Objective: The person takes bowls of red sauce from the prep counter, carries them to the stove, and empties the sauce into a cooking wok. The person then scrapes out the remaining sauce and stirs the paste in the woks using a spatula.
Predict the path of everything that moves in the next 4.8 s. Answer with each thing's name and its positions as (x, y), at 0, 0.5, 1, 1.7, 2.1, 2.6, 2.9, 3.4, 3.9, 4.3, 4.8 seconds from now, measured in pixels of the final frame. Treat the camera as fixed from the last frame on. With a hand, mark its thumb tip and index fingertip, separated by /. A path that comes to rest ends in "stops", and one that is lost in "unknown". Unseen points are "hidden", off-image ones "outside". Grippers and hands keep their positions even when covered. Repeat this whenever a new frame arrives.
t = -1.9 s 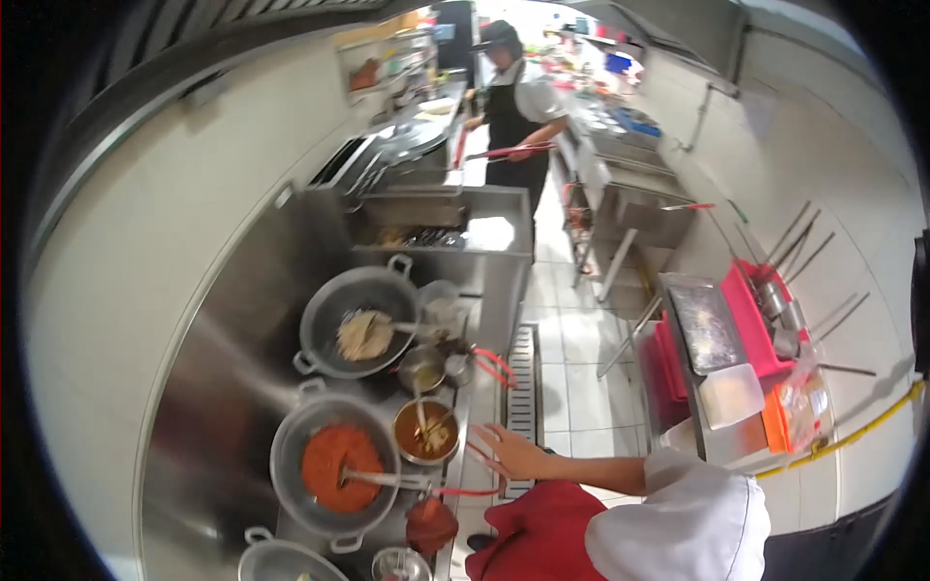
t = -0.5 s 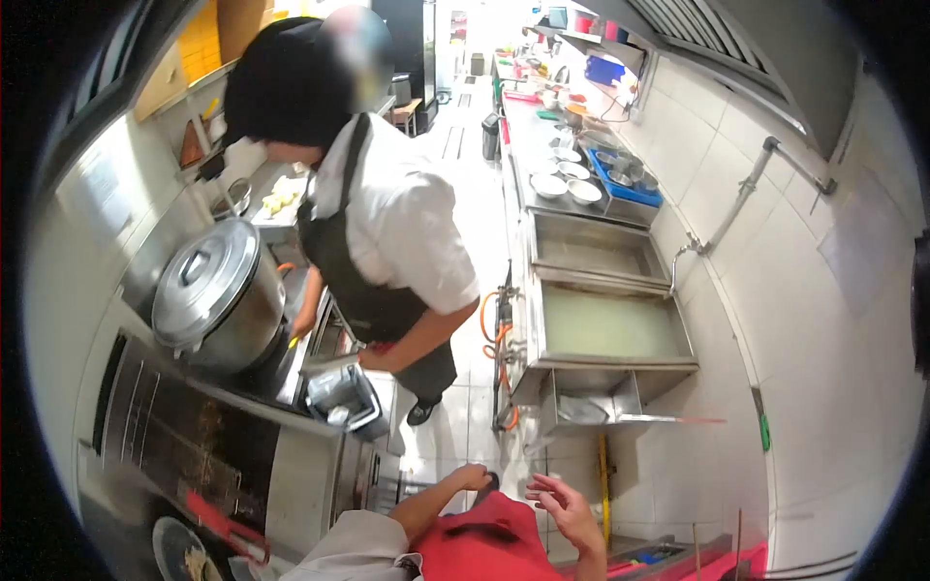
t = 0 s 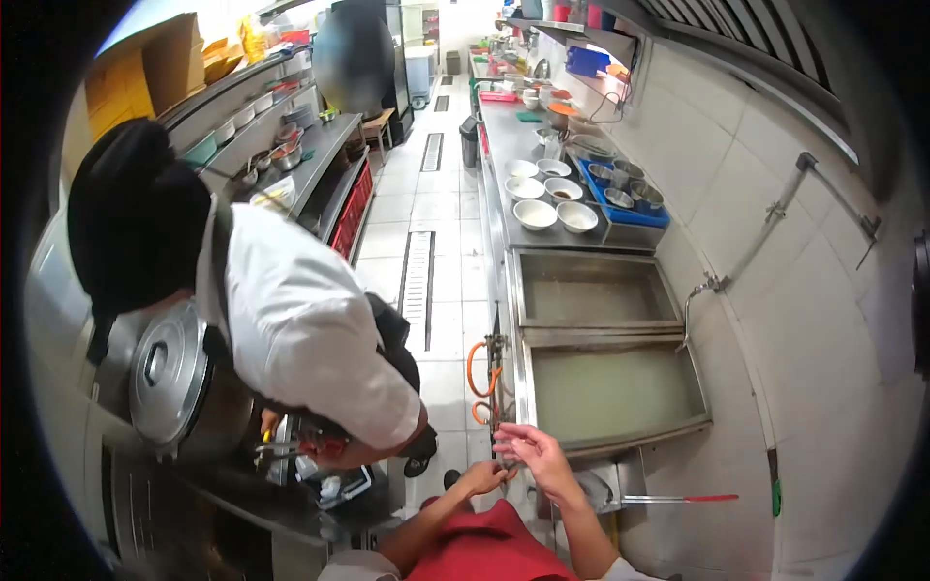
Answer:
steel mixing bowl: (286, 154) (286, 154) (286, 154) (286, 154) (286, 154) (286, 154) (287, 156) (293, 161) (319, 148) (372, 136) (423, 164)
long metal spoon: hidden hidden hidden hidden hidden (295, 141) (295, 141) (296, 141) (323, 131) (363, 124) (407, 143)
short metal spoon: hidden hidden hidden hidden (285, 145) (285, 145) (285, 145) (284, 146) (305, 134) (361, 121) (419, 144)
left hand: (506, 471)/(498, 470) (448, 300)/(449, 296) (399, 244)/(384, 236) (370, 196)/(370, 203) (345, 211)/(348, 212) (303, 149)/(306, 150) (270, 148)/(271, 151) (275, 157)/(277, 155) (317, 134)/(315, 134) (392, 110)/(383, 114) (460, 136)/(444, 143)
right hand: (515, 437)/(503, 424) (475, 272)/(469, 267) (416, 199)/(413, 198) (425, 252)/(431, 257) (387, 205)/(388, 210) (348, 134)/(347, 140) (304, 124)/(301, 131) (294, 132)/(289, 139) (315, 121)/(310, 130) (350, 116)/(354, 124) (396, 129)/(401, 144)

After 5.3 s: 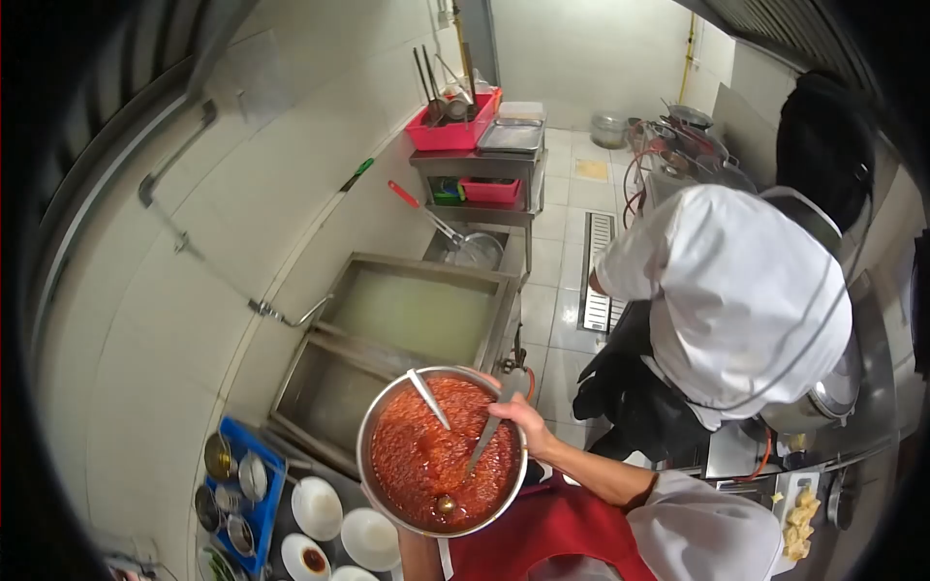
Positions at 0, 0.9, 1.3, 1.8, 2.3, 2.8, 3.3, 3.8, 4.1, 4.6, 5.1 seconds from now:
steel mixing bowl: (442, 450) (395, 271) (453, 193) (523, 138) (584, 97) (624, 84) (656, 85) (673, 83) (683, 87) (690, 92) (694, 99)
long metal spoon: (487, 433) (422, 213) (481, 156) (549, 111) (600, 89) (633, 83) (664, 87) (675, 84) (683, 82) (690, 94) (689, 94)
short metal spoon: (429, 399) (376, 216) (442, 149) (525, 108) (591, 80) (636, 75) (665, 78) (686, 78) hidden hidden hidden
left hand: (381, 469)/(417, 447) (399, 207)/(422, 204) (456, 147)/(475, 150) (512, 116)/(528, 121) (562, 81)/(574, 86) (612, 64)/(619, 72) (648, 67)/(653, 72) (666, 69)/(673, 74) (677, 73)/(683, 78) (685, 80)/(691, 85) (694, 89)/(702, 92)
right hand: (492, 400)/(466, 369) (424, 181)/(406, 188) (482, 133)/(468, 137) (554, 91)/(542, 94) (606, 77)/(604, 79) (636, 78)/(634, 79) (667, 80)/(671, 87) (680, 74)/(681, 70) (689, 81)/(690, 81) (694, 93)/(695, 93) (689, 94)/(691, 94)

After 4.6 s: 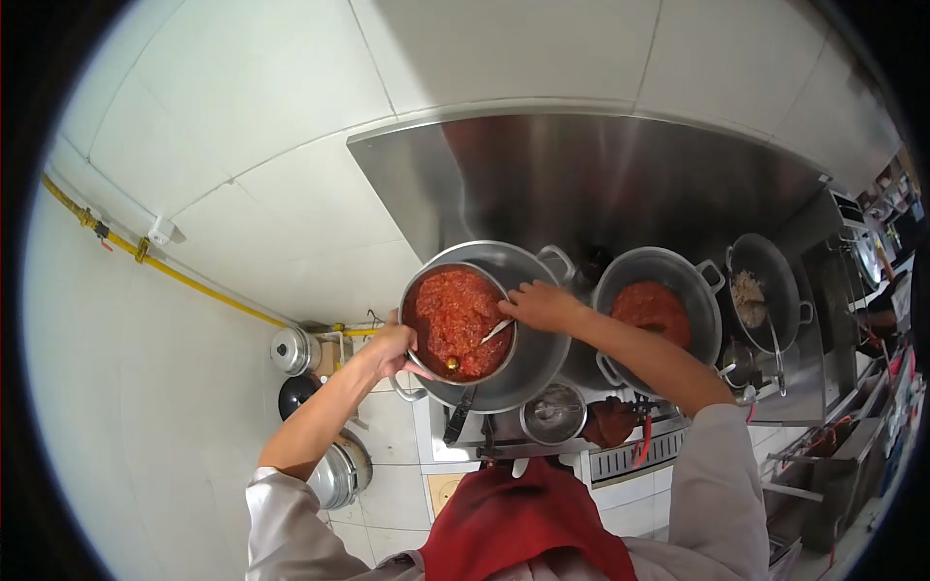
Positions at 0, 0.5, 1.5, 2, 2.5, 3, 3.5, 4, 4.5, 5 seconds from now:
steel mixing bowl: (458, 322) (459, 306) (522, 292) (511, 293) (468, 314) (466, 309) (468, 311) (463, 320) (464, 328) (468, 318)
long metal spoon: (496, 330) (478, 329) hidden hidden hidden hidden hidden hidden (485, 344) (469, 365)
left hand: (417, 340)/(413, 305) (429, 294)/(420, 259) (485, 303)/(520, 251) (459, 303)/(489, 244) (421, 295)/(457, 248) (409, 292)/(434, 247) (407, 298)/(441, 249) (403, 303)/(438, 258) (397, 318)/(428, 270) (401, 321)/(431, 276)
right hand: (520, 310)/(512, 303) (514, 334)/(510, 327) (547, 341)/(543, 328) (540, 328)/(543, 312) (491, 349)/(493, 340) (494, 361)/(502, 356) (503, 376)/(506, 373) (512, 390)/(518, 386) (507, 376)/(512, 372) (499, 395)/(505, 388)

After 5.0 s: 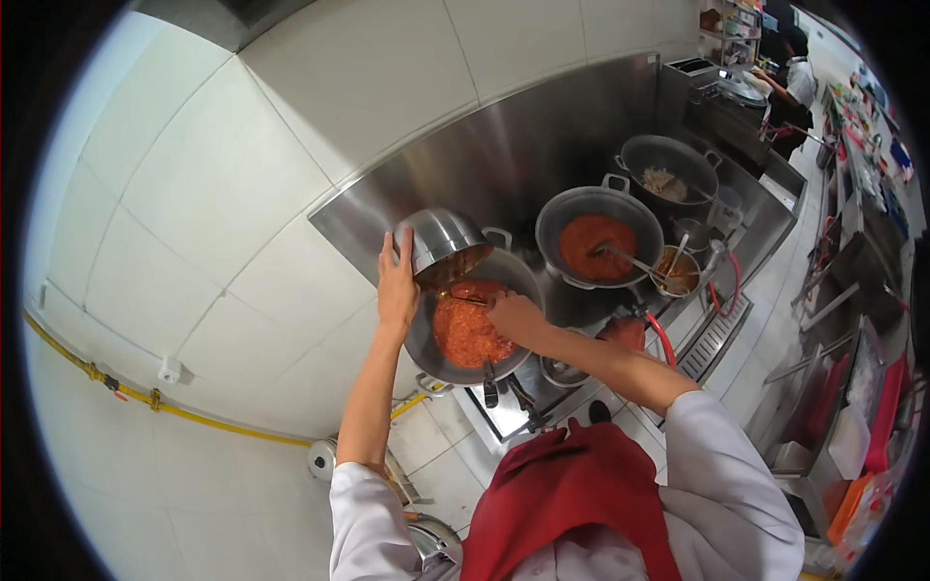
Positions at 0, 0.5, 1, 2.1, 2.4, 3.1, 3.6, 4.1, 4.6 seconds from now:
steel mixing bowl: (445, 247) (448, 244) (437, 255) (438, 250) (426, 268) (446, 279) (435, 277) (428, 285) (425, 284)
long metal spoon: (468, 301) (466, 288) hidden (479, 298) (484, 280) (473, 284) (488, 283) (503, 282) (497, 310)
left hand: (404, 280)/(409, 226) (403, 273)/(404, 222) (389, 271)/(385, 226) (397, 272)/(390, 225) (389, 260)/(381, 229) (421, 267)/(414, 231) (412, 276)/(405, 234) (402, 280)/(381, 248) (390, 282)/(378, 253)
right hand: (501, 310)/(503, 304) (495, 302)/(492, 288) (494, 296)/(496, 288) (511, 308)/(510, 296) (512, 289)/(508, 288) (500, 295)/(500, 285) (515, 308)/(510, 293) (528, 295)/(520, 275) (530, 322)/(522, 304)

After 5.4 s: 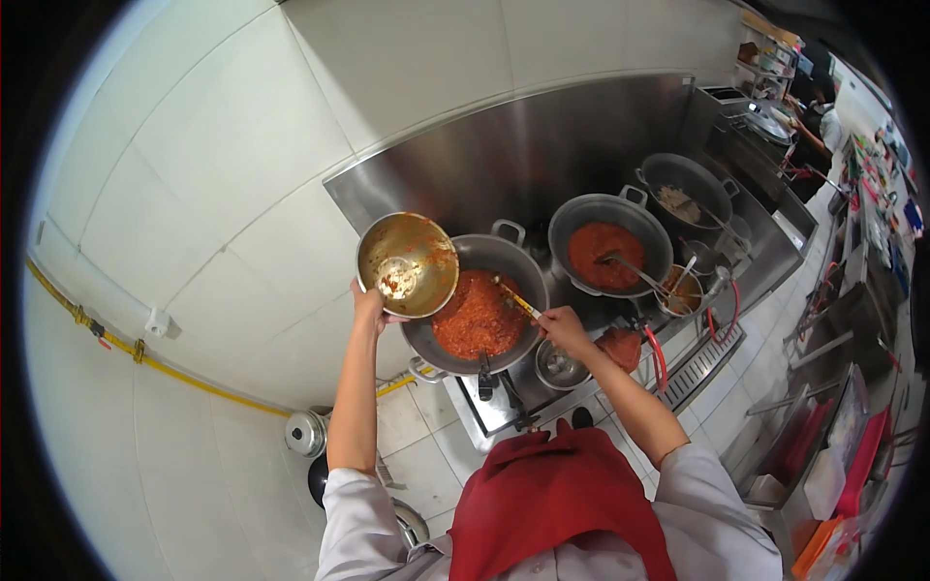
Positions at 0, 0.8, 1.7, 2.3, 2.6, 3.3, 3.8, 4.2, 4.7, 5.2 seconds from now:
steel mixing bowl: (407, 266) (391, 338) (414, 378) (433, 464) (452, 450) (464, 431) (475, 417) (487, 415) (488, 405) (491, 402)
long metal spoon: (519, 301) (520, 311) (439, 366) (447, 487) (462, 470) (473, 451) (486, 438) (498, 433) (500, 420) (500, 416)
short metal spoon: hidden hidden hidden (456, 456) (472, 446) (485, 427) (495, 413) (507, 410) (505, 396) (509, 393)
black-handled metal spatula: (484, 366) (484, 366) (484, 366) (484, 366) (484, 366) (517, 312) (507, 331) (523, 322) (517, 322) (532, 334)
left hand: (384, 290)/(361, 268) (382, 391)/(392, 373) (402, 426)/(387, 405) (428, 499)/(433, 492) (445, 481)/(447, 473) (457, 462)/(449, 449) (468, 448)/(451, 435) (482, 445)/(466, 434) (477, 429)/(464, 421) (473, 423)/(463, 415)
right hand: (540, 320)/(537, 324) (553, 329)/(544, 318) (453, 347)/(473, 346) (505, 368)/(496, 377) (474, 396)/(484, 368) (514, 340)/(522, 330) (526, 359)/(521, 335) (551, 346)/(540, 323) (541, 345)/(534, 325) (563, 366)/(549, 341)

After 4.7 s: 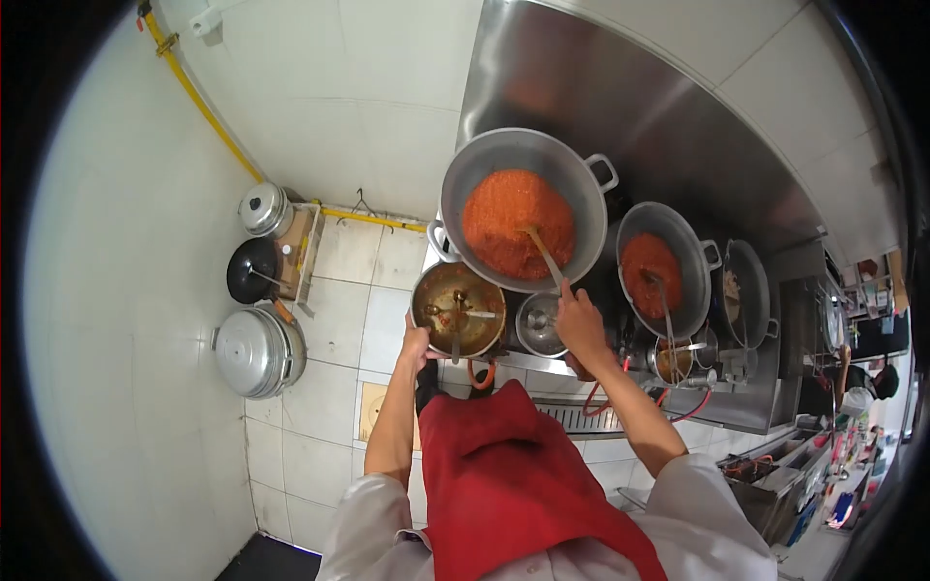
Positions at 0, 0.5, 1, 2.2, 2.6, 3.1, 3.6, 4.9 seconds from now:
black-handled metal spatula: (548, 259) (550, 280) (559, 277) (539, 281) (534, 264) (545, 282) stops
left hand: (430, 324)/(422, 306) (429, 315)/(425, 299) (427, 314)/(420, 307) (484, 355)/(476, 345) (361, 439)/(361, 437) (410, 427)/(411, 428) (523, 444)/(520, 441) (636, 361)/(633, 350)
right hand: (561, 302)/(570, 277) (559, 336)/(568, 303) (568, 332)/(575, 309) (525, 319)/(532, 298) (538, 301)/(549, 278) (682, 357)/(695, 344) (701, 354)/(715, 340) (757, 384)/(772, 378)

